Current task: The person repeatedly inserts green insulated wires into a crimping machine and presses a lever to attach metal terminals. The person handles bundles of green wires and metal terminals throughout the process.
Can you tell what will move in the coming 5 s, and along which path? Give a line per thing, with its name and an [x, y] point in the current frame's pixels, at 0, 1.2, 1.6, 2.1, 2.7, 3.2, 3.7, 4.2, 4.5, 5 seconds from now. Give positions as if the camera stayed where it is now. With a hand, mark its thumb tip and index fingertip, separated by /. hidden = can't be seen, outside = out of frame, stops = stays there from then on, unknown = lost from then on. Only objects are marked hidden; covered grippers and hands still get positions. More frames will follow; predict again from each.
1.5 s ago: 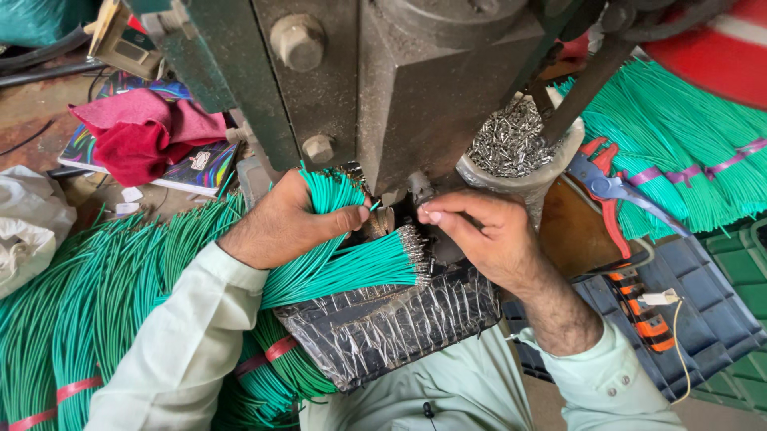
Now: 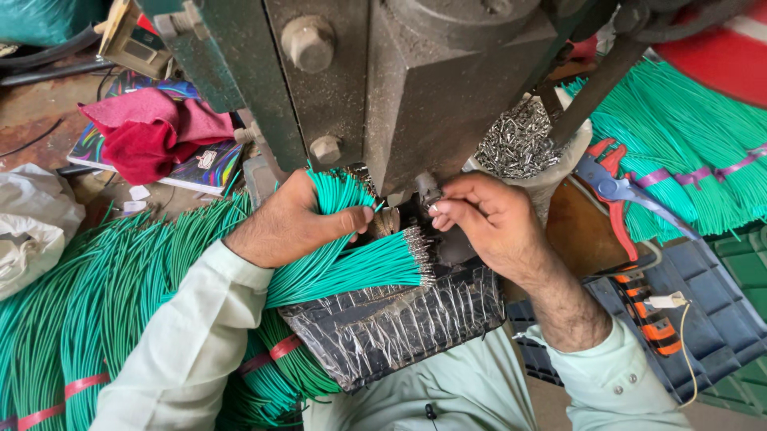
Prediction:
handful of small metal terminals: hidden hidden [519, 145] [451, 252] [446, 261] stops
right hand: [446, 205]/[441, 198] [486, 151]/[487, 138] [521, 143]/[515, 132] [462, 269]/[452, 258] [424, 209]/[416, 207] [412, 210]/[414, 206] [407, 211]/[411, 211] [410, 219]/[405, 208] [459, 229]/[457, 222] [416, 211]/[412, 204]

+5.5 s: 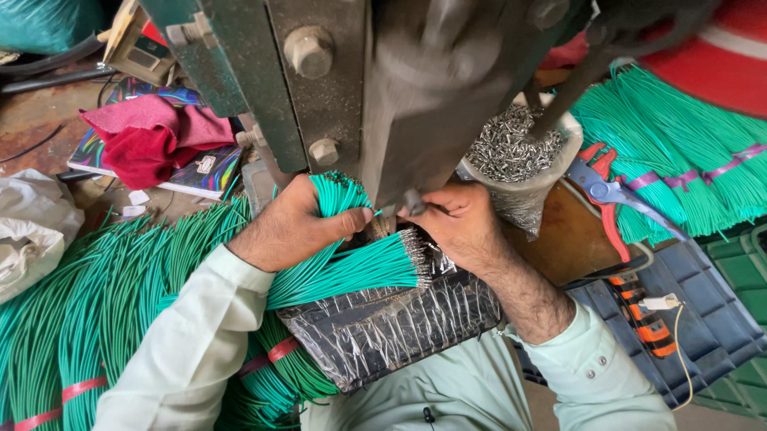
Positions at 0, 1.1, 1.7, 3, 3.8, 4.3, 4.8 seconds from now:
left hand: [367, 218]/[356, 226] [364, 218]/[363, 218] [365, 217]/[366, 216] [366, 222]/[372, 215] [370, 216]/[365, 220] [369, 215]/[356, 226] [369, 214]/[359, 227]
right hand: [407, 208]/[403, 206] [413, 210]/[411, 205] [411, 225]/[402, 213] [457, 256]/[463, 250] [404, 211]/[404, 209] [405, 209]/[402, 210] [450, 225]/[442, 217]

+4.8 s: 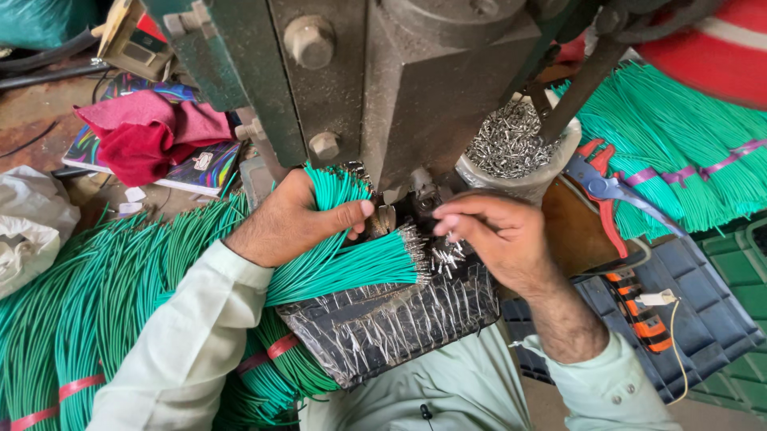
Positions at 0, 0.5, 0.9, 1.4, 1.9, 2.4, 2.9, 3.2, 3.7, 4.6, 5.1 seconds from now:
left hand: [369, 210]/[358, 223] [368, 214]/[362, 220] [364, 214]/[366, 210] [369, 213]/[366, 215] [369, 223]/[369, 213] [366, 214]/[365, 213] [362, 212]/[353, 219] [367, 214]/[366, 216] stops
right hand: [450, 222]/[441, 213] [457, 211]/[448, 197] [403, 204]/[404, 206] [409, 215]/[403, 207] [457, 236]/[453, 226] [409, 204]/[408, 204] [405, 206]/[401, 201] [453, 233]/[439, 226] [420, 208]/[411, 197] [423, 229]/[415, 223] [446, 232]/[440, 225]

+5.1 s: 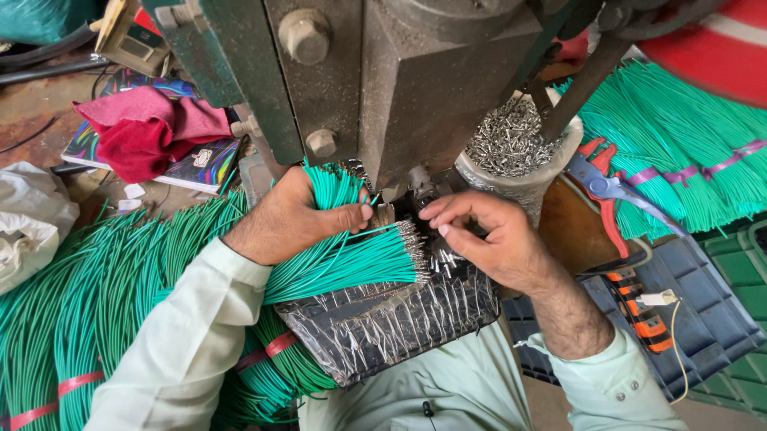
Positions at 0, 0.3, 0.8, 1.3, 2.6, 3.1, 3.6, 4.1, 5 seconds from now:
left hand: [366, 214]/[365, 207] [365, 211]/[366, 209] [365, 212]/[365, 210] [362, 215]/[356, 220] [367, 211]/[367, 210] [366, 208]/[360, 215] [371, 237]/[369, 221] [368, 212]/[367, 215] [365, 209]/[357, 216]
right hand: [445, 229]/[440, 223] [416, 208]/[410, 202] [407, 199]/[404, 198] [404, 198]/[398, 194] [400, 205]/[404, 207] [400, 211]/[396, 205] [444, 248]/[448, 241] [414, 202]/[410, 195] [469, 229]/[463, 217]

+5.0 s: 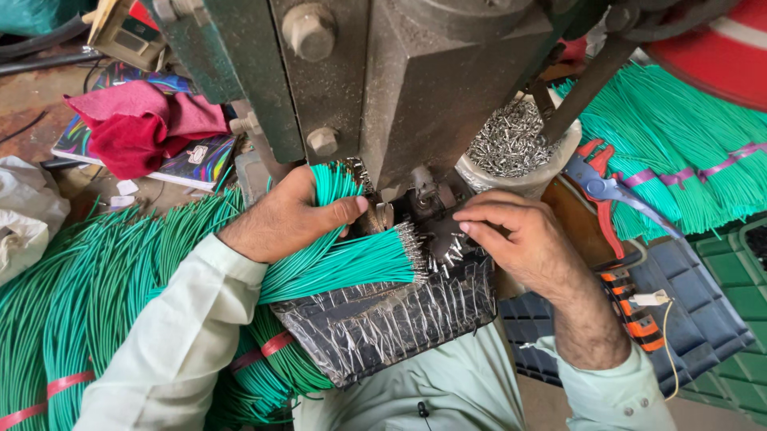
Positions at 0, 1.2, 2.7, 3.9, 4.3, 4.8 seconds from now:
right hand: [468, 228]/[462, 216] [402, 205]/[405, 208] [403, 201]/[407, 201] [413, 223]/[406, 213] [450, 253]/[449, 245] [451, 210]/[445, 202]

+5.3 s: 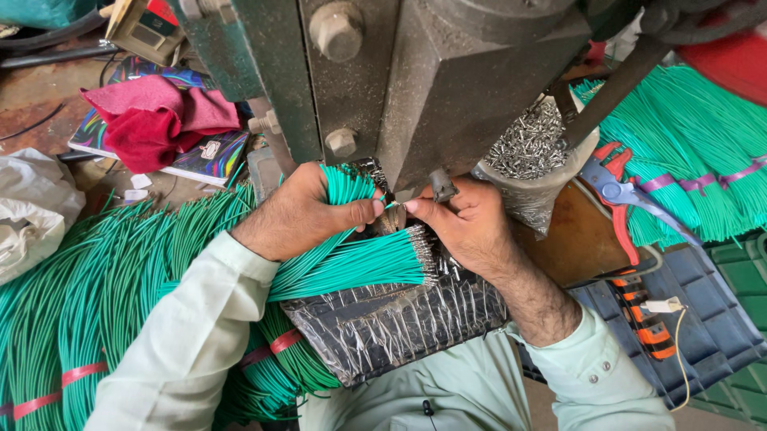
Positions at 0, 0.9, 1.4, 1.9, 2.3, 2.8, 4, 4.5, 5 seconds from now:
left hand: [379, 210]/[376, 217] [379, 212]/[374, 220] [381, 211]/[377, 219] [373, 209]/[360, 222] [370, 222]/[384, 201] [376, 226]/[374, 227] [373, 212]/[370, 220] [378, 219]/[377, 214] [374, 212]/[378, 210]
right hand: [413, 206]/[417, 208] [463, 241]/[457, 236] [421, 204]/[419, 204] [414, 203]/[411, 199] [465, 265]/[462, 249] [476, 234]/[474, 226] [418, 220]/[414, 209] [457, 226]/[451, 223] [412, 208]/[420, 210]

